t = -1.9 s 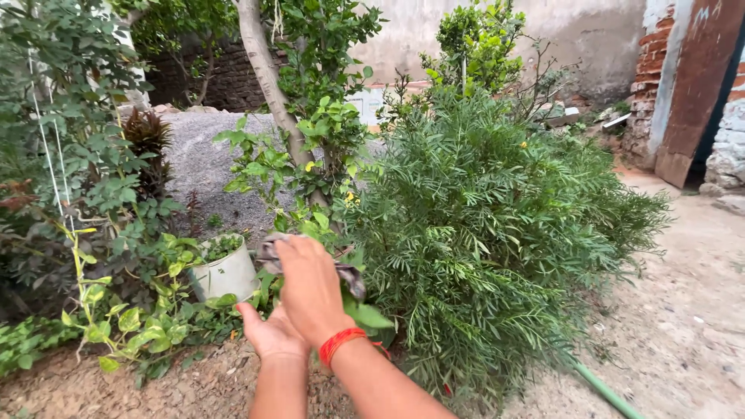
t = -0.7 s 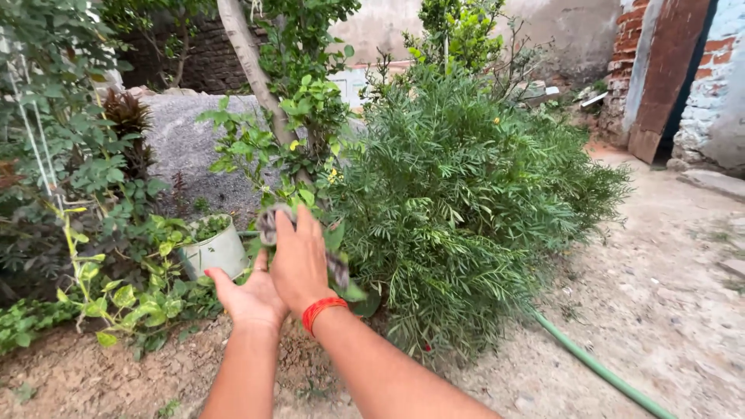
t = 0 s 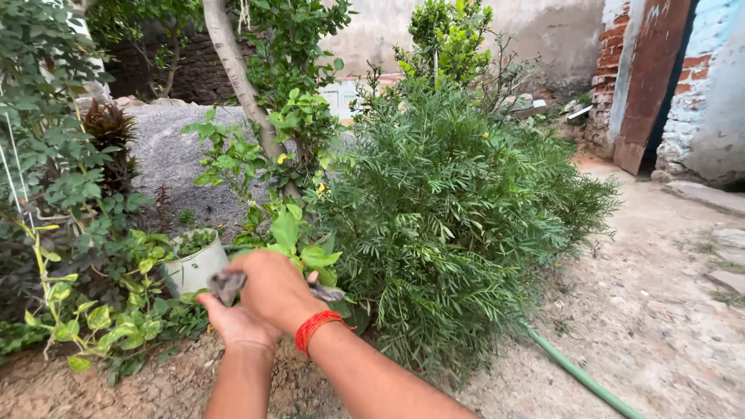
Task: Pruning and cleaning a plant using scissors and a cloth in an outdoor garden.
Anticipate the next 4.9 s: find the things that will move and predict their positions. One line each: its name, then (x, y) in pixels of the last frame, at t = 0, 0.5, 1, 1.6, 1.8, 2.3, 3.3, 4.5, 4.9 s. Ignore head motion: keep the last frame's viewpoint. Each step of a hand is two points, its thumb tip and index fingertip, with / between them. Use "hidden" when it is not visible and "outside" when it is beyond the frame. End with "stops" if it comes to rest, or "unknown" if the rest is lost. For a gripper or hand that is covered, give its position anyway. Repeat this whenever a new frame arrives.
grey cloth: (235, 284) (258, 267) (232, 276) (254, 271) (242, 283) (268, 270) (272, 263) (262, 247) (293, 226)
left hand: (192, 297)/(252, 263) (194, 285)/(264, 260) (187, 294)/(247, 268) (201, 283)/(266, 270) (202, 290)/(250, 271) (219, 293)/(271, 288) (205, 265)/(277, 257) (190, 246)/(274, 236) (182, 249)/(267, 240)
right hand: (248, 292)/(226, 271) (274, 295)/(257, 261) (256, 274)/(237, 265) (258, 295)/(251, 267) (253, 292)/(239, 276) (285, 287)/(272, 256) (278, 281)/(274, 257) (275, 259)/(264, 238) (302, 234)/(295, 214)

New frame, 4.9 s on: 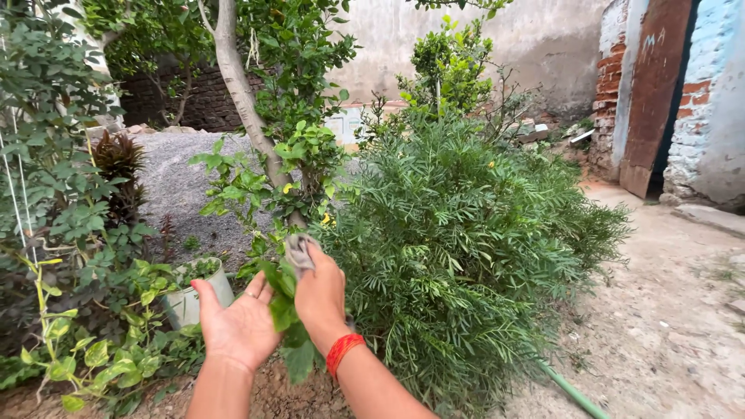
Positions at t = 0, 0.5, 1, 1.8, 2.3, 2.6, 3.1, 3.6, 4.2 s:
grey cloth: (300, 255) (284, 280) (306, 254) (271, 278) (282, 296) (259, 299) (293, 297) (272, 297) (276, 293)
left hand: (188, 279)/(274, 268) (204, 271)/(288, 265) (196, 281)/(277, 271) (209, 287)/(286, 284) (227, 287)/(302, 294) (212, 295)/(286, 288) (220, 290)/(288, 285) (213, 287)/(290, 291) (226, 281)/(299, 286)
right hand: (310, 263)/(302, 242) (290, 297)/(280, 277) (316, 270)/(308, 245) (292, 283)/(272, 267) (292, 313)/(286, 290) (276, 306)/(260, 294) (294, 321)/(294, 291) (277, 304)/(284, 301) (287, 310)/(284, 292)

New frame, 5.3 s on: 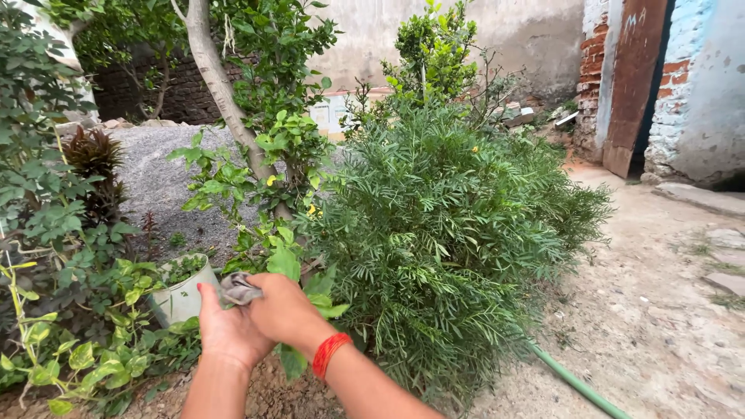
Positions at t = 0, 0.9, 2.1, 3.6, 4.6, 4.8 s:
grey cloth: (242, 290) (238, 302) (265, 255) (253, 293) (247, 297) (232, 312)
left hand: (197, 281)/(269, 273) (202, 295)/(267, 288) (220, 305)/(285, 293) (190, 289)/(264, 276) (192, 291)/(262, 281) (187, 298)/(255, 279)
right hand: (259, 301)/(240, 287) (247, 307)/(236, 297) (274, 269)/(266, 249) (256, 322)/(246, 300) (254, 323)/(247, 291) (245, 317)/(228, 307)

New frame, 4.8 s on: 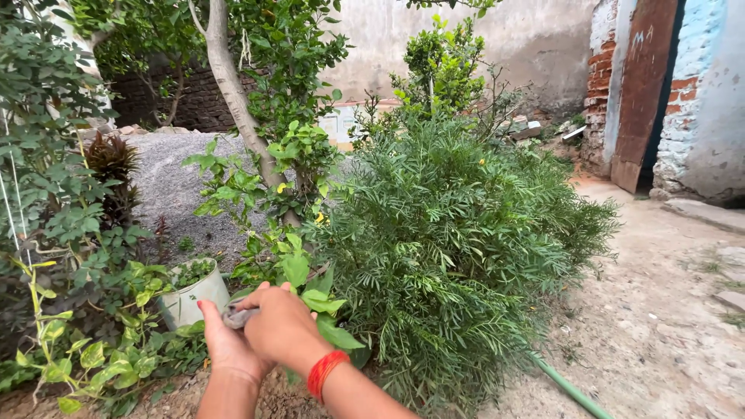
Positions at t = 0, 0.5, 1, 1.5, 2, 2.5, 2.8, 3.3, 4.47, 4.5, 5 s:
grey cloth: (240, 315) (281, 297) (247, 323) (291, 299) (246, 310) (285, 289) (270, 296) (290, 250) (318, 295) (316, 298) (306, 315)
left hand: (196, 301)/(262, 285) (201, 291)/(281, 280) (202, 303)/(263, 293) (212, 294)/(285, 281) (208, 292)/(266, 291) (228, 275)/(268, 284) (222, 271)/(273, 281) (181, 274)/(225, 279) (257, 281)/(281, 282) (262, 282)/(288, 283) (254, 269)/(278, 274)
right hand: (253, 321)/(236, 310) (279, 329)/(283, 287) (238, 326)/(241, 317) (295, 329)/(295, 294) (272, 314)/(253, 302) (293, 313)/(288, 281) (274, 304)/(267, 289) (299, 258)/(297, 239) (322, 310)/(324, 285) (318, 313)/(321, 288) (296, 302)/(286, 300)

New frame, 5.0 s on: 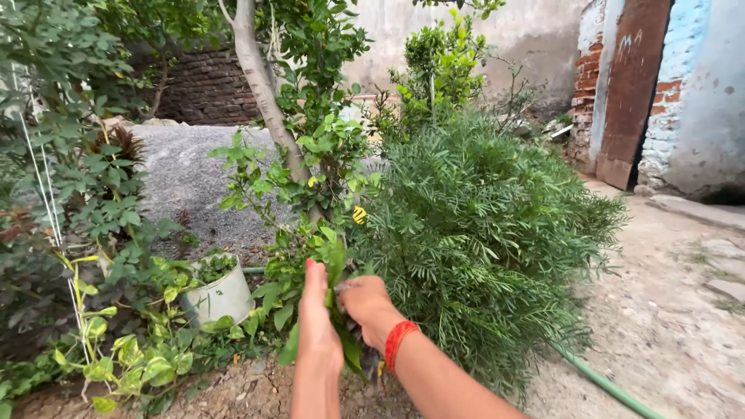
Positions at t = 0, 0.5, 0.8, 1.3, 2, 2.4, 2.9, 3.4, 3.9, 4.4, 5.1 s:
grey cloth: (352, 307) (362, 263) (337, 299) (343, 255) (315, 300) (330, 297) (308, 324) (342, 266) (331, 356) (324, 321) (311, 301)
left hand: (312, 263)/(323, 268) (308, 268)/(319, 270) (317, 261)/(344, 278) (273, 270)/(275, 290) (266, 266)/(277, 279) (285, 281)/(295, 301) (265, 270)/(301, 280) (265, 291)/(282, 302) (289, 301)/(314, 305) (270, 267)/(291, 275) (287, 279)/(320, 286)
right hand: (341, 295)/(331, 294) (361, 277)/(371, 272) (338, 307)/(330, 297) (344, 271)/(344, 255) (315, 279)/(298, 277) (331, 294)/(319, 277) (308, 309)/(290, 292) (339, 291)/(336, 257) (320, 331)/(309, 325) (317, 299)/(300, 289) (314, 309)/(310, 288)

